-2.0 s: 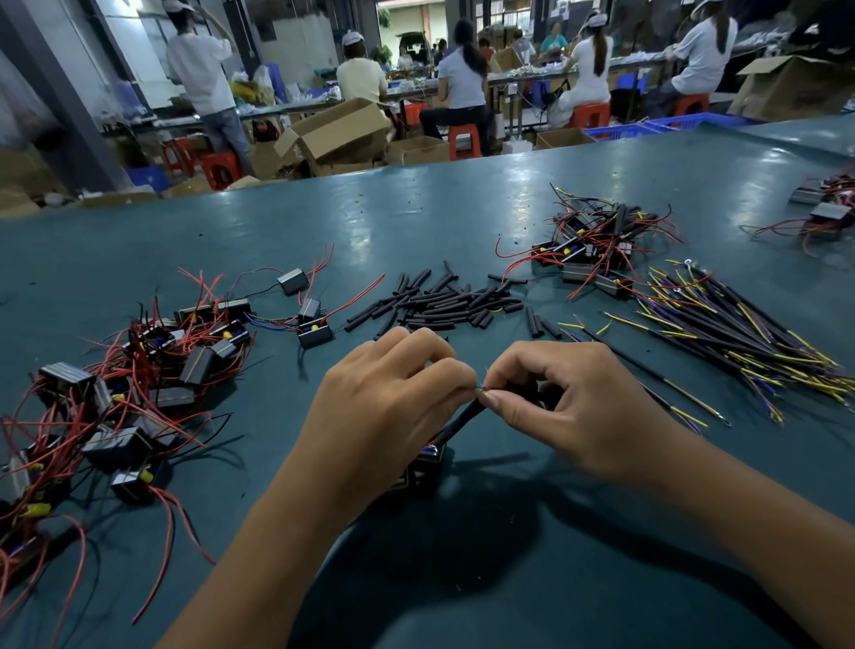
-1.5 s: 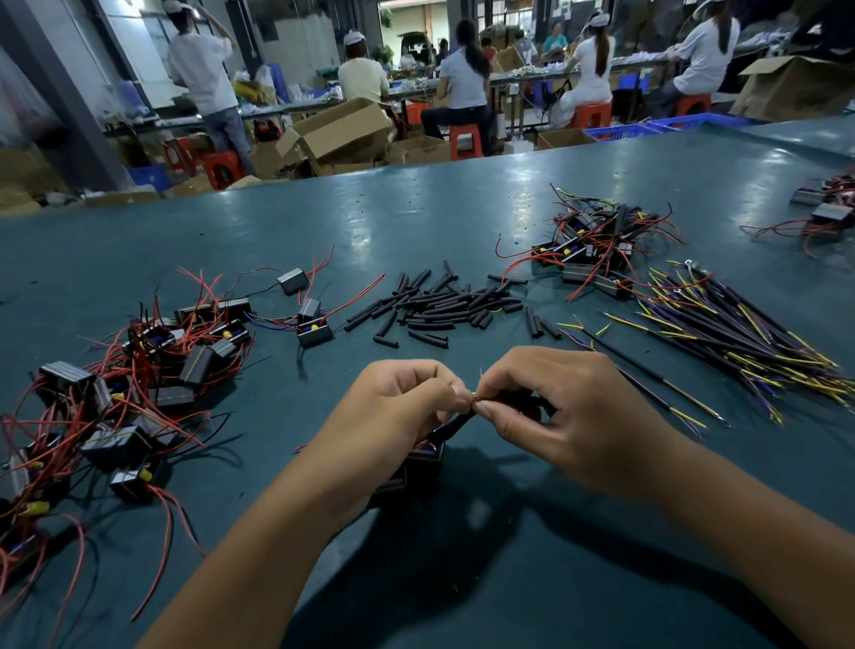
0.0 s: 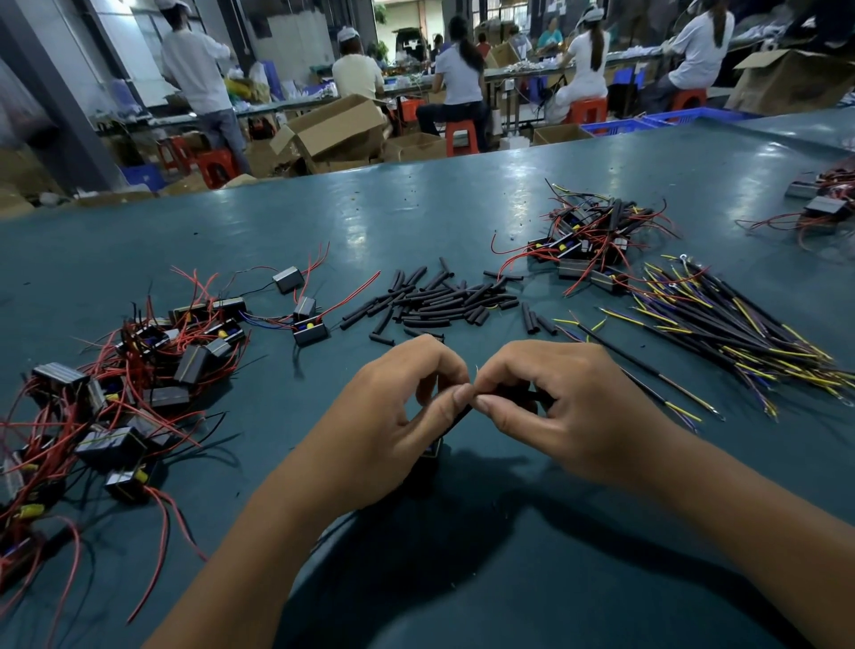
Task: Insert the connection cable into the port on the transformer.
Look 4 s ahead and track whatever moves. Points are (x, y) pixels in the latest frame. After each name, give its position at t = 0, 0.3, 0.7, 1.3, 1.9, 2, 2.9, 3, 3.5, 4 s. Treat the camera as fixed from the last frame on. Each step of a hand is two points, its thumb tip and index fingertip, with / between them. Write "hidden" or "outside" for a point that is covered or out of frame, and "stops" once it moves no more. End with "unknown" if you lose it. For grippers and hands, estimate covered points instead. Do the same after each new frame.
black transformer pair with red wires: (427, 458) (426, 463) (414, 462) (418, 464) (421, 462) (422, 462) (419, 467) (418, 466) (418, 468) (401, 472)
black cable with yellow and purple leads: (518, 396) (517, 399) (540, 384) (524, 386) (525, 412) (528, 412) (490, 401) (489, 400) (486, 398) (526, 391)
left hand: (472, 386)/(464, 396) (465, 392)/(460, 402) (455, 383)/(462, 374) (472, 411)/(487, 401) (471, 392)/(477, 401) (470, 391)/(481, 401) (461, 390)/(470, 400) (461, 392)/(470, 401) (462, 391)/(469, 406) (453, 373)/(459, 376)
right hand: (478, 398)/(480, 397) (474, 401)/(476, 398) (489, 381)/(480, 389) (487, 384)/(477, 379) (488, 385)/(491, 400) (485, 386)/(488, 400) (478, 383)/(477, 390) (477, 383)/(475, 390) (470, 382)/(477, 391) (470, 386)/(480, 398)

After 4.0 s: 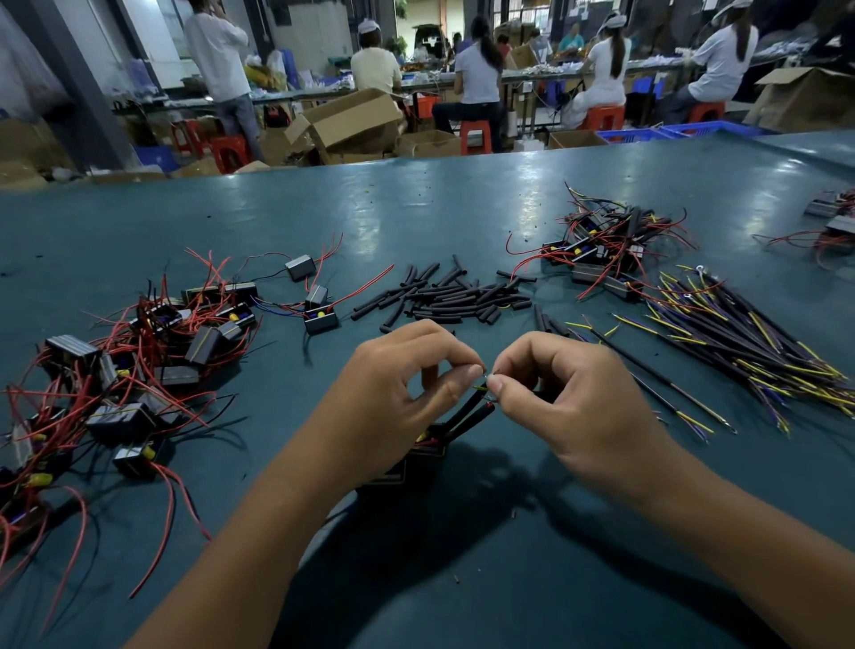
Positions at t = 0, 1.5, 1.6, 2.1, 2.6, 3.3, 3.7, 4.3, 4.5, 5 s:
black transformer pair with red wires: (414, 463) (430, 460) (428, 463) (431, 461) (434, 467) (432, 466) (424, 462) (412, 457) (419, 458) (417, 464)
black cable with yellow and purple leads: (545, 389) (540, 387) (541, 386) (538, 389) (540, 392) (533, 392) (527, 400) (535, 394) (537, 394) (531, 399)
left hand: (471, 368)/(476, 371) (491, 409)/(485, 406) (492, 405)/(488, 406) (491, 403)/(486, 408) (490, 406)/(480, 410) (488, 367)/(470, 382) (467, 389)/(451, 423) (478, 396)/(476, 382) (483, 385)/(474, 393) (473, 396)/(472, 422)
right hand: (488, 381)/(498, 394) (489, 385)/(488, 388) (491, 389)/(491, 388) (486, 383)/(489, 389) (486, 385)/(492, 395) (489, 391)/(489, 393) (482, 404)/(488, 406) (485, 398)/(491, 402) (487, 399)/(492, 405) (480, 406)/(487, 410)

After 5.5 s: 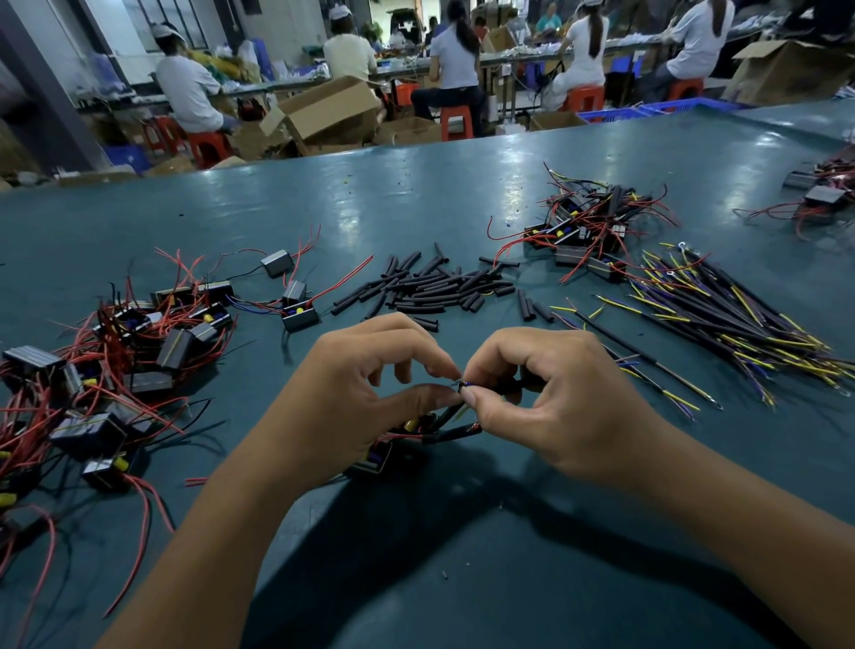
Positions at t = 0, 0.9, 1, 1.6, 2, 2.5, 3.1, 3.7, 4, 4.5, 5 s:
black transformer pair with red wires: (389, 452) (392, 458) (393, 448) (398, 445) (400, 443) (403, 453) (404, 444) (417, 446) (421, 450) (422, 451) (393, 443)
black cable with yellow and purple leads: (516, 384) (515, 385) (517, 380) (528, 374) stops
left hand: (461, 395)/(456, 380) (451, 384)/(438, 409) (441, 367)/(443, 399) (450, 372)/(469, 370) (453, 376)/(458, 364) (455, 375)/(450, 394) (452, 363)/(449, 357) (458, 357)/(456, 366) (452, 364)/(451, 384) (447, 369)/(448, 379) (390, 327)/(378, 359)
right hand: (465, 392)/(471, 396) (462, 392)/(471, 398) (467, 385)/(474, 393) (472, 373)/(483, 384) (467, 382)/(477, 391) stops

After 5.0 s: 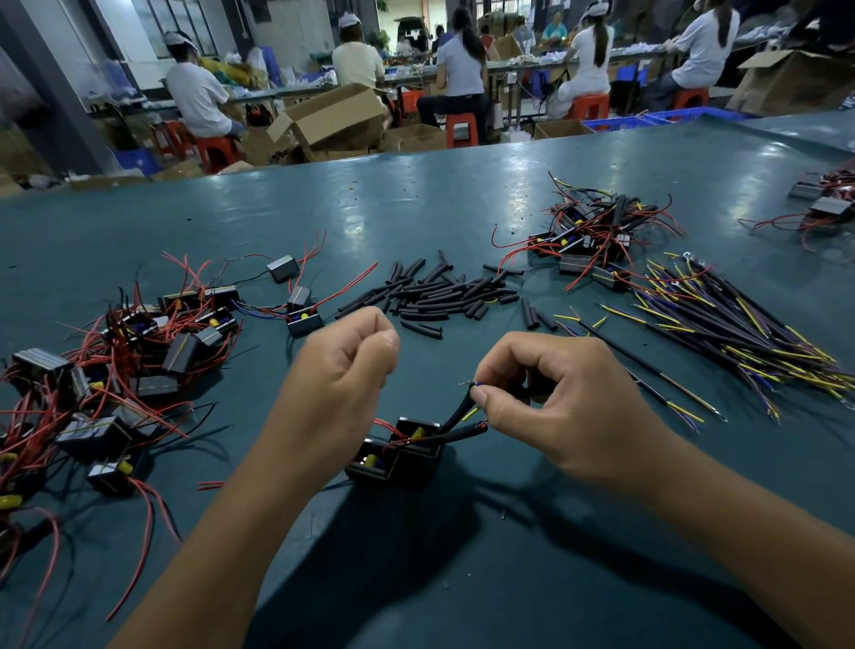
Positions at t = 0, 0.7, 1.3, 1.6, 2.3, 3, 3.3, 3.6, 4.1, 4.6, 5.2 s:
black transformer pair with red wires: (397, 452) (418, 461) (417, 462) (412, 465) (389, 462) (415, 456) (415, 459) (407, 461) (410, 463) (416, 459) (408, 462)
black cable with yellow and purple leads: (529, 385) (530, 387) (531, 387) (530, 389) (518, 396) (542, 388) (548, 386) (541, 395) (536, 399) (551, 384) (562, 362)
left hand: (396, 335)/(384, 368) (458, 379)/(452, 329) (464, 385)/(453, 327) (462, 391)/(454, 332) (455, 410)/(445, 337) (469, 403)/(471, 408) (464, 401)/(470, 413) (466, 409)/(461, 423) (469, 405)/(466, 422) (480, 395)/(485, 407) (467, 398)/(478, 400)
right hand: (474, 393)/(481, 402) (474, 391)/(484, 402) (474, 391)/(484, 401) (472, 396)/(483, 405) (479, 403)/(486, 408) (489, 391)/(483, 380) (492, 388)/(496, 391) (493, 400)/(496, 402) (500, 395)/(500, 402) (504, 383)/(499, 384) (511, 372)/(509, 374)

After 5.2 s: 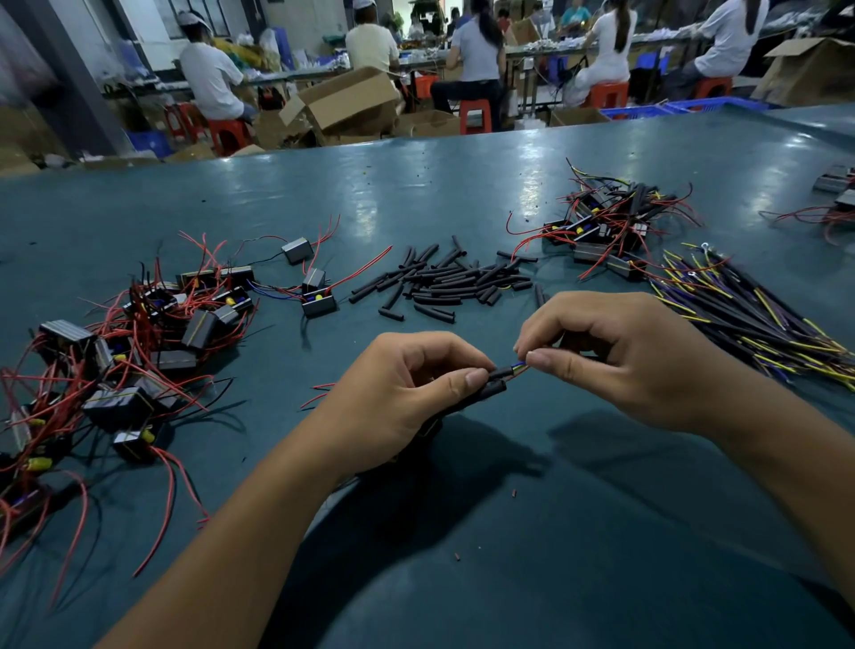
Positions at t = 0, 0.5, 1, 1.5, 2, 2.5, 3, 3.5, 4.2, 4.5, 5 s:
black cable with yellow and purple leads: (577, 344) (570, 351) (554, 365) (550, 358) (551, 357) (555, 366) (551, 361) (551, 365) (548, 349) (542, 353) (532, 364)
left hand: (482, 377)/(492, 380) (488, 413)/(464, 374) (467, 390)/(462, 390) (461, 389)/(458, 393) (464, 384)/(465, 390) (471, 385)/(471, 378) (482, 385)/(478, 374) (479, 378)/(486, 376) (476, 368)/(481, 366) (469, 370)/(484, 373) (484, 385)/(487, 378)
right hand: (526, 353)/(523, 355) (528, 356)/(510, 355) (503, 370)/(506, 364) (497, 369)/(502, 363) (499, 368)/(500, 369) (503, 370)/(499, 367) (510, 369)/(503, 367) (511, 368)/(502, 368) (525, 359)/(516, 358) (519, 357)/(516, 358) (515, 366)/(515, 369)

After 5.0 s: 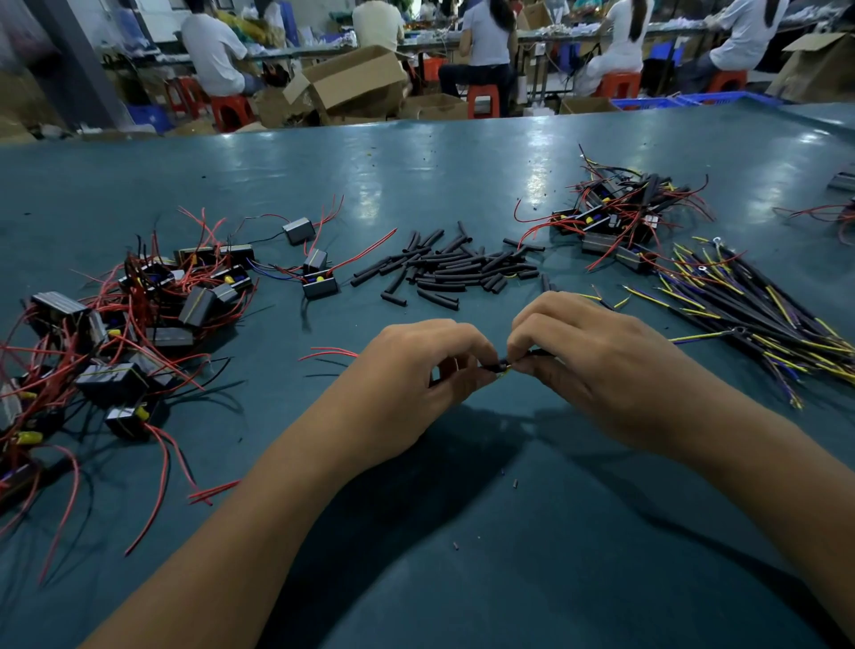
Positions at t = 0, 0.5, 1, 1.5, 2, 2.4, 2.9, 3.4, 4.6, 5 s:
black transformer pair with red wires: hidden hidden hidden hidden hidden (401, 420) (410, 451) (424, 463) (611, 208) (619, 192)
black cable with yellow and purple leads: (537, 353) (539, 355) (572, 349) (566, 350) (567, 338) (412, 178) (488, 203) (576, 241) (688, 97) hidden
left hand: (487, 374)/(490, 366) (489, 368)/(485, 366) (480, 366)/(489, 360) (485, 367)/(481, 355) (474, 343)/(468, 354) (393, 275)/(406, 291) (452, 302)/(449, 325) (481, 350)/(520, 333) (439, 330)/(458, 332) (442, 326)/(453, 326)
right hand: (520, 355)/(519, 358) (514, 361)/(519, 357) (522, 354)/(529, 363) (519, 358)/(524, 364) (517, 342)/(515, 339) (527, 324)/(512, 315) (510, 325)/(494, 346) (501, 330)/(502, 360) (650, 104)/(654, 128) (485, 218)/(494, 187)

